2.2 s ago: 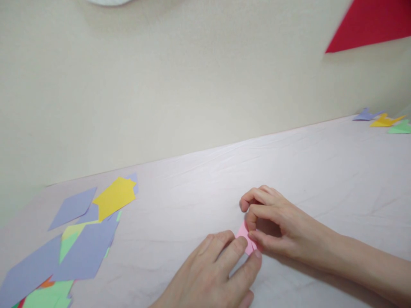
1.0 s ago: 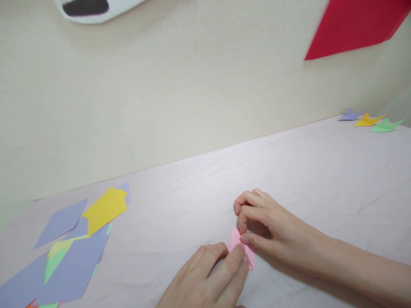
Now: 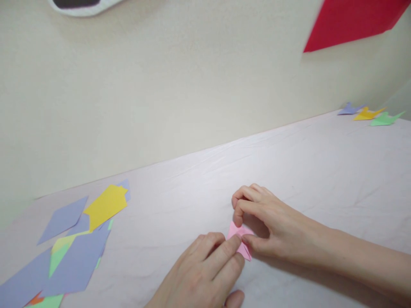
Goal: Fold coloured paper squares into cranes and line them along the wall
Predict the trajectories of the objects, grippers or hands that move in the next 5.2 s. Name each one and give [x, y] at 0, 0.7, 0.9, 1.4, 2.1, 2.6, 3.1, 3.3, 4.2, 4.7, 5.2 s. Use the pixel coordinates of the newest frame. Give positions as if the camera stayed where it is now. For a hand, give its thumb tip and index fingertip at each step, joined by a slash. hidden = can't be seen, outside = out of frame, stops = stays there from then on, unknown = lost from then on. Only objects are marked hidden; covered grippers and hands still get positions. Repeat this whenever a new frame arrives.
left hand: [236, 284]/[242, 262] [237, 280]/[248, 254] [238, 278]/[247, 254] [246, 291]/[243, 258] [250, 291]/[248, 253] [252, 291]/[246, 257] [256, 301]/[250, 254] [258, 302]/[249, 255] [259, 305]/[248, 252] [254, 305]/[247, 252] [255, 301]/[247, 253]
right hand: [249, 233]/[239, 230] [247, 226]/[243, 230] [245, 227]/[243, 231] [240, 221]/[245, 235] [242, 224]/[243, 237] [241, 223]/[241, 236] [240, 222]/[240, 236] [240, 223]/[240, 237] [240, 223]/[241, 238] [253, 237]/[233, 220] [247, 219]/[232, 215]

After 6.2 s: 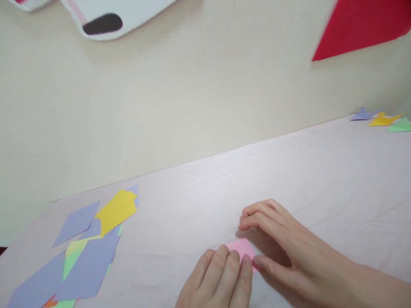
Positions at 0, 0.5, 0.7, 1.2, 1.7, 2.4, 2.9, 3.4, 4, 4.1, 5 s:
pink folded paper: [242, 252] [241, 259] [241, 257] [240, 258] [241, 260] [240, 260] [241, 261] [243, 260] [243, 260] [243, 259] [246, 262]
left hand: [242, 280]/[246, 261] [236, 275]/[240, 278] [238, 271]/[243, 275] [234, 274]/[242, 279] [240, 275]/[242, 282] [229, 262]/[237, 275] [230, 259]/[237, 271] [229, 258]/[237, 270] [230, 261]/[239, 268] [229, 262]/[239, 267] [223, 266]/[239, 263]
right hand: [259, 253]/[242, 241] [255, 259]/[254, 278] [252, 268]/[255, 282] [250, 260]/[254, 281] [251, 261]/[252, 281] [249, 255]/[257, 270] [251, 254]/[258, 267] [249, 249]/[256, 265] [250, 258]/[254, 265] [248, 258]/[252, 264] [261, 254]/[250, 260]

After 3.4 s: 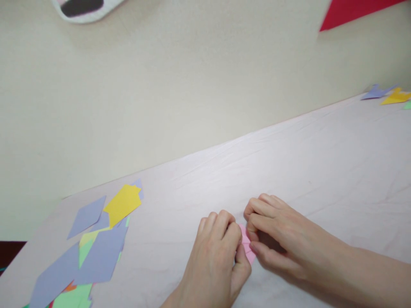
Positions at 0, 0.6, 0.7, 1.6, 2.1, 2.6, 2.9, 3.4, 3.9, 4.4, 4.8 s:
pink folded paper: [246, 245] [246, 245] [246, 244] [249, 246] [248, 245] [244, 245] [243, 247] [244, 235] [241, 247] [238, 238] [243, 238]
left hand: [233, 243]/[241, 254] [233, 245]/[242, 251] [232, 247]/[242, 251] [227, 251]/[243, 247] [228, 251]/[242, 247] [233, 258]/[243, 244] [225, 258]/[244, 240] [235, 243]/[247, 243] [230, 228]/[246, 230] [233, 262]/[242, 256] [239, 266]/[244, 257]
right hand: [252, 234]/[259, 248] [253, 242]/[257, 249] [252, 242]/[255, 248] [264, 238]/[253, 244] [260, 238]/[250, 241] [262, 240]/[249, 241] [265, 241]/[249, 240] [251, 256]/[251, 249] [257, 223]/[251, 235] [252, 239]/[252, 254] [254, 238]/[258, 248]

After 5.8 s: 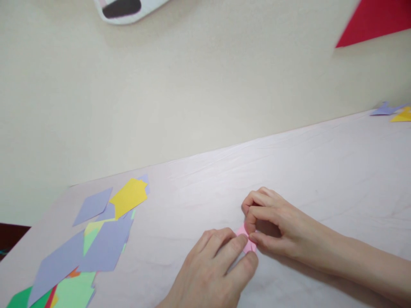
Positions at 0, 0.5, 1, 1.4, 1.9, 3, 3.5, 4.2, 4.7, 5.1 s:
pink folded paper: [246, 240] [245, 240] [247, 240] [247, 236] [248, 238] [244, 249] [240, 244] stops
left hand: [247, 263]/[254, 253] [243, 263]/[256, 252] [237, 263]/[254, 255] [240, 265]/[256, 255] [237, 263]/[254, 255] [238, 259]/[241, 257] [228, 243]/[235, 255] [227, 245]/[235, 253] [228, 247]/[235, 253] [229, 248]/[237, 250]
right hand: [252, 231]/[256, 240] [253, 229]/[255, 238] [259, 227]/[251, 234] [259, 235]/[249, 226] [266, 224]/[247, 221] [258, 240]/[251, 251] [253, 237]/[255, 249] [249, 237]/[253, 246] [248, 236]/[254, 245] [249, 239]/[251, 242]

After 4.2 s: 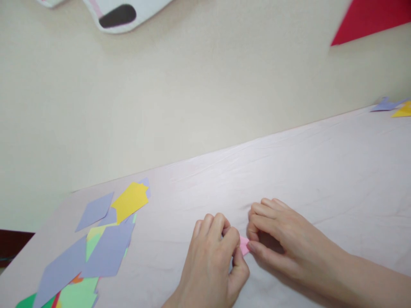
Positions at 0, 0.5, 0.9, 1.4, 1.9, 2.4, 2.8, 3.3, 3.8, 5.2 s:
pink folded paper: [244, 246] [244, 245] [244, 244] [242, 246] [242, 248] [241, 248] [240, 248] [240, 247] [242, 240] [236, 226]
left hand: [230, 248]/[237, 255] [230, 249]/[238, 256] [231, 250]/[239, 252] [231, 250]/[241, 250] [230, 250]/[241, 251] [237, 248]/[242, 251] [227, 265]/[241, 251] [230, 263]/[240, 247] [228, 246]/[236, 247] [230, 224]/[231, 236]
right hand: [252, 239]/[256, 248] [250, 238]/[256, 247] [251, 241]/[254, 244] [250, 243]/[249, 249] [263, 240]/[247, 248] [254, 244]/[244, 246] [256, 244]/[244, 246] [260, 244]/[243, 243] [257, 248]/[245, 246] [245, 225]/[248, 239]

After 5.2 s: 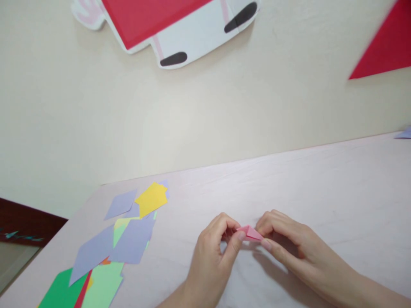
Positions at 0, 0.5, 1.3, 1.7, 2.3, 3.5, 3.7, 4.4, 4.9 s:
pink folded paper: [250, 234] [255, 243] [264, 246] [270, 251] [262, 242] [262, 242] [266, 240] [262, 238] [261, 240]
left hand: [246, 231]/[246, 242] [252, 245]/[253, 249] [257, 247]/[254, 251] [257, 253]/[257, 262] [252, 236]/[262, 238] [251, 241]/[261, 246] [253, 233]/[260, 242] [254, 227]/[256, 236] [258, 222]/[260, 231]
right hand: [260, 234]/[262, 247] [258, 237]/[265, 254] [264, 250]/[261, 243] [266, 251]/[272, 260] [275, 231]/[274, 238] [273, 233]/[273, 243] [282, 229]/[274, 238] [263, 225]/[268, 232] [260, 230]/[262, 229]

